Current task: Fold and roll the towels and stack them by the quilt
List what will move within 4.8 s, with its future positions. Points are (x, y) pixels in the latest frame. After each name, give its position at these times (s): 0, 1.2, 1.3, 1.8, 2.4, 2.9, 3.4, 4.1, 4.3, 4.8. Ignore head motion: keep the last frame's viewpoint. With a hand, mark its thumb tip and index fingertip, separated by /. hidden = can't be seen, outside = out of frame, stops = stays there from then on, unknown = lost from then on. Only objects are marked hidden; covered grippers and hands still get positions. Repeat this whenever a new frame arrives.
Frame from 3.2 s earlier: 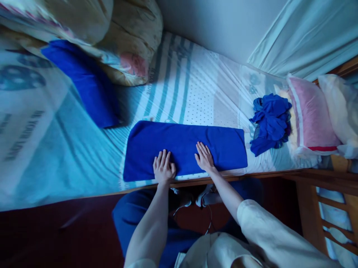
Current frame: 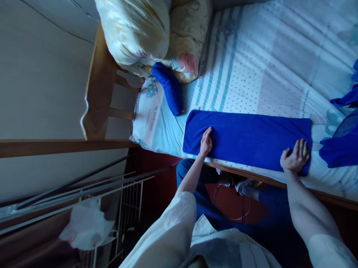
left hand: (208, 137)/(211, 128) (191, 111)/(194, 106) (192, 112)/(195, 108) (217, 122)/(218, 113) (216, 132)/(214, 121) (220, 141)/(220, 130) stops
right hand: (287, 149)/(296, 138) (287, 150)/(296, 138) (287, 150)/(296, 138) (287, 150)/(296, 139) (287, 150)/(296, 139) (288, 149)/(297, 139) (239, 133)/(244, 121) (264, 129)/(269, 119) (275, 128)/(281, 118) (294, 123)/(306, 116)

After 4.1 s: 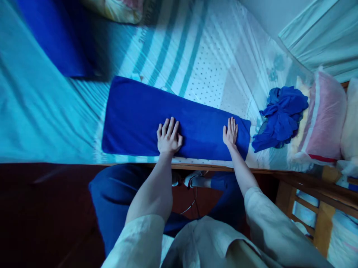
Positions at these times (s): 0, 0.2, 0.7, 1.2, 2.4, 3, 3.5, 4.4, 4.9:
blue towel with white tag: (183, 125) (183, 125) (183, 125) (183, 125) (184, 119) (188, 116) (198, 126) (201, 121) (207, 120)
left hand: (181, 135)/(180, 120) (181, 135)/(180, 120) (181, 134)/(179, 120) (180, 135)/(179, 120) (193, 174)/(193, 165) (190, 154)/(192, 158) (182, 188)/(182, 190) unknown
right hand: (225, 126)/(228, 117) (232, 126)/(236, 117) (242, 123)/(248, 119) (227, 108)/(228, 105) (192, 107)/(200, 103) unknown

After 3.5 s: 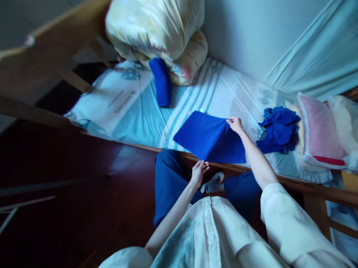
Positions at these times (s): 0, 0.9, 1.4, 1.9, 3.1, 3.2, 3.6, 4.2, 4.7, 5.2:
blue towel with white tag: (213, 139) (242, 161) (249, 160) (241, 180) (221, 136) (221, 136) (220, 139) (219, 137) stops
left hand: (205, 157)/(204, 162) (204, 116)/(193, 110) (209, 125)/(205, 118) (213, 143)/(206, 134) (199, 150)/(199, 147) (198, 151)/(199, 148) (199, 152)/(198, 150) (207, 129)/(204, 130) (206, 118)/(205, 119) (206, 115)/(206, 115)
right hand: (226, 119)/(226, 121) (280, 142)/(276, 130) (288, 156)/(281, 145) (274, 164)/(271, 157) (232, 157)/(230, 156) (232, 158)/(230, 157) (234, 159)/(231, 158) (234, 143)/(233, 142) (234, 131)/(233, 131) (234, 126)/(233, 124)

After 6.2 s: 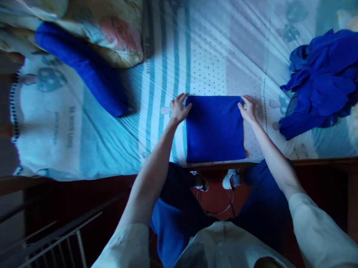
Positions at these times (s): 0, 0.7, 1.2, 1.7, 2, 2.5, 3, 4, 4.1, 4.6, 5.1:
blue towel with white tag: (215, 129) (216, 129) (216, 129) (218, 134) (218, 135) (218, 136) (219, 147) (219, 140) (218, 141) (217, 138) (217, 138)
left hand: (193, 104)/(190, 94) (212, 122)/(205, 108) (211, 148)/(207, 135) (192, 162)/(189, 152) (188, 162)/(190, 160) (189, 160)/(186, 163) (189, 172)/(186, 170) (191, 162)/(190, 159) (192, 161)/(191, 158) (187, 155)/(188, 155) (188, 153)/(188, 155)
right hand: (235, 103)/(237, 95) (222, 118)/(227, 104) (218, 146)/(219, 133) (243, 155)/(243, 146) (245, 159)/(242, 157) (241, 156)/(242, 162) (242, 166)/(245, 172) (245, 161)/(244, 157) (244, 160)/(243, 156) (242, 152)/(242, 150) (241, 150)/(240, 151)

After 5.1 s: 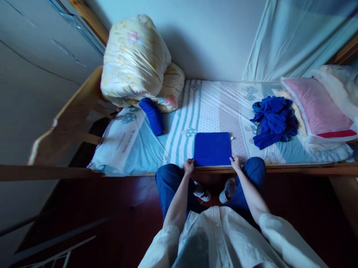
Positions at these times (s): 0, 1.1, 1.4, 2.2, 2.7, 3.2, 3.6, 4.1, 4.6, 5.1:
left hand: (193, 159)/(193, 161) (199, 166)/(202, 158) (197, 162)/(202, 157) (194, 166)/(198, 160) (194, 159)/(194, 159) (194, 159)/(194, 160) (194, 160)/(193, 161) (200, 166)/(201, 157) (199, 164)/(201, 156) (197, 170)/(201, 161)
right hand: (229, 157)/(229, 158) (224, 165)/(222, 157) (227, 161)/(223, 157) (229, 163)/(226, 160) (229, 158)/(229, 160) (227, 156)/(229, 159) (229, 158)/(230, 160) (226, 166)/(223, 157) (228, 161)/(224, 155) (229, 164)/(224, 160)

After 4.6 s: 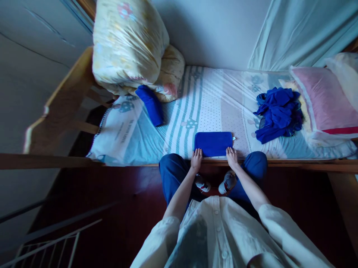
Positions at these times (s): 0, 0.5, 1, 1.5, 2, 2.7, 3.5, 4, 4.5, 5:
blue towel with white tag: (214, 144) (214, 148) (214, 150) (214, 147) (214, 146) (214, 146) (214, 145) (214, 150) (214, 152) (214, 149)
left hand: (199, 157)/(202, 149) (198, 162)/(201, 154) (197, 162)/(202, 156) (195, 155)/(195, 149) (194, 150)/(194, 151) (195, 150)/(194, 151) (199, 153)/(201, 145) (197, 157)/(202, 151) (195, 159)/(200, 153) (196, 148)/(195, 146)
right hand: (229, 155)/(225, 148) (230, 158)/(225, 154) (233, 159)/(228, 155) (231, 153)/(231, 151) (230, 150)/(232, 152) (230, 149)/(231, 152) (228, 151)/(225, 144) (229, 154)/(225, 150) (231, 156)/(228, 151) (231, 148)/(231, 149)

